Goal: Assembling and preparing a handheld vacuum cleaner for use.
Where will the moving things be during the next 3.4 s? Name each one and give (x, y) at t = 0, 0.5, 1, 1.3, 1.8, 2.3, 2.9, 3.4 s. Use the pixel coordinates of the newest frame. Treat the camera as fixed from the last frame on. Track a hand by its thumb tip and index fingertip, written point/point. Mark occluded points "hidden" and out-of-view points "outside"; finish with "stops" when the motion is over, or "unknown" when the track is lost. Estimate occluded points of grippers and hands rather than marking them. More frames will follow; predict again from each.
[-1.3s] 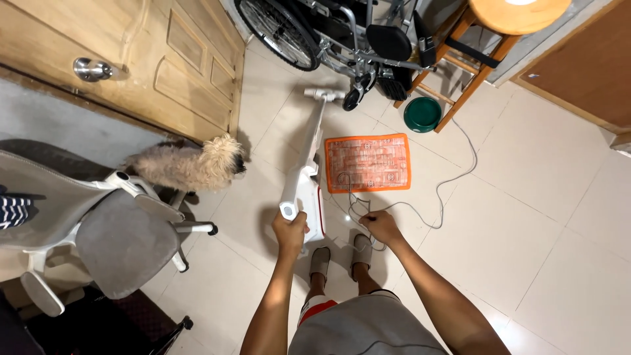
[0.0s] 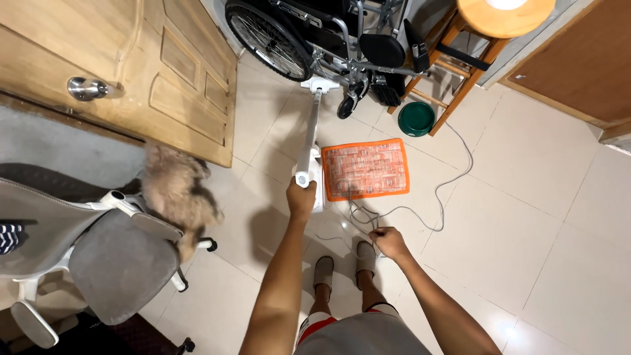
white stick vacuum cleaner: (312, 153) (301, 207) (295, 227) (284, 177) (261, 130) (262, 169) (275, 217) (276, 227)
gray power cord: (377, 219) (371, 224) (365, 224) (363, 217) (359, 196) (353, 214) (341, 210) (348, 208)
left hand: (312, 182)/(306, 180) (299, 241)/(290, 234) (292, 258)/(293, 261) (283, 200)/(283, 204) (264, 141)/(261, 147) (265, 192)/(271, 196) (290, 274)/(284, 271) (285, 282)/(280, 279)
right hand: (370, 235)/(370, 235) (359, 209)/(360, 211) (362, 213)/(361, 216) (370, 206)/(370, 208) (364, 185)/(366, 189) (336, 197)/(338, 200) (314, 229)/(314, 229) (306, 251)/(307, 247)

